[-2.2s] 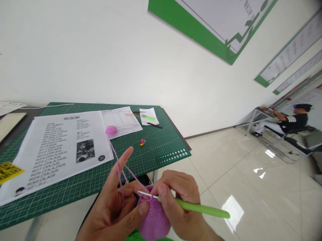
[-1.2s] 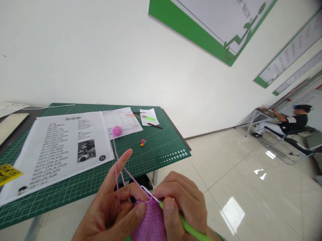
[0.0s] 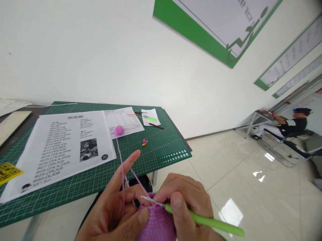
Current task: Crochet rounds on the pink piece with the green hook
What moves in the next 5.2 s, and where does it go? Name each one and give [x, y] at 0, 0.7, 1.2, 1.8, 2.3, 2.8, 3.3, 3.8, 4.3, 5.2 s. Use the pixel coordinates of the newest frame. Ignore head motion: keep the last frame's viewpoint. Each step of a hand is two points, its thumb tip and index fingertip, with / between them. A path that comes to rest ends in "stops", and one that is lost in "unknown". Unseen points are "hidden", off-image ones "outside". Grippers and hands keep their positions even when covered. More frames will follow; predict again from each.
green crochet hook: [195, 218] [207, 216] [198, 238] [175, 222] [190, 230] [209, 223] [191, 217] [170, 218] [175, 220] [206, 211]
pink crocheted piece: [157, 225] hidden hidden [146, 212] [155, 223] [158, 223] [154, 222] [145, 195] [149, 207] [158, 222]
right hand: [174, 193]/[155, 210] [173, 209]/[152, 224] [163, 212]/[164, 227] [168, 216]/[153, 205] [180, 222]/[162, 218] [184, 208]/[167, 226] [162, 194]/[157, 210] [155, 187]/[151, 202] [161, 208]/[155, 207] [189, 193]/[187, 222]

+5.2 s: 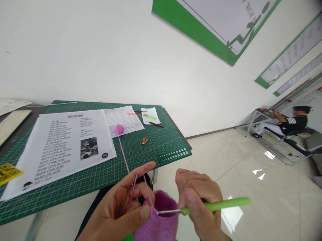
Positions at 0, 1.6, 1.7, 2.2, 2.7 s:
green crochet hook: [205, 207] [194, 199] [194, 199] [193, 205] [195, 214]
pink crocheted piece: [158, 218] [160, 195] [160, 200] [161, 211] [159, 225]
right hand: [188, 190]/[186, 219] [179, 178]/[161, 187] [175, 177]/[160, 190] [170, 181]/[163, 202] [166, 191]/[160, 210]

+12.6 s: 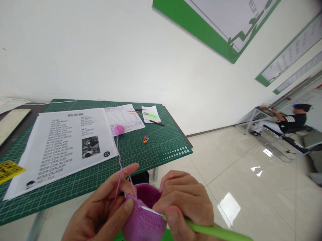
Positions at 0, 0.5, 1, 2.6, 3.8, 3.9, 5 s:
green crochet hook: [195, 226] [185, 216] [167, 216] [183, 217] [189, 217] [190, 214] [187, 214]
right hand: [164, 209]/[155, 224] [155, 199]/[153, 212] [146, 182]/[151, 205] [160, 193]/[157, 204] [167, 200]/[151, 197] [169, 192]/[152, 199] [175, 194]/[157, 198]

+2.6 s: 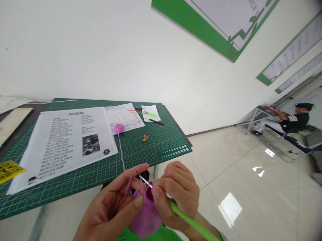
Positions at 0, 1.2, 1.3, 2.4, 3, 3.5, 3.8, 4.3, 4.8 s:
green crochet hook: [179, 212] [185, 211] [186, 208] [182, 207] [177, 204] [187, 197] [199, 199] [207, 216] [165, 210]
pink crocheted piece: hidden hidden [150, 204] [153, 204] [145, 201] [149, 211] [151, 213] [146, 196] [142, 183]
right hand: [156, 188]/[154, 199] [163, 194]/[148, 192] [165, 187]/[149, 194] [171, 188]/[154, 193] [163, 174]/[151, 188] [163, 189]/[153, 203] [165, 196]/[154, 211] [160, 196]/[162, 212] [156, 196]/[146, 191]

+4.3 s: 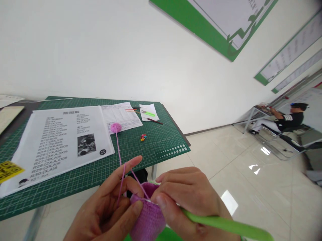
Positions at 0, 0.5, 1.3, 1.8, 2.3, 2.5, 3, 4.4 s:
green crochet hook: [205, 220] [162, 213] [199, 218] [183, 204] [172, 215] [167, 213] [165, 210] [174, 209]
pink crocheted piece: [142, 199] [138, 185] [145, 211] [144, 211] [143, 211] [141, 198] [141, 188] [147, 204]
right hand: [157, 199]/[159, 215] [152, 199]/[142, 194] [172, 201]/[160, 215] [163, 189]/[153, 197] [153, 189]/[148, 205] [152, 185]/[150, 205] [151, 200]/[143, 192] [163, 194]/[151, 188]

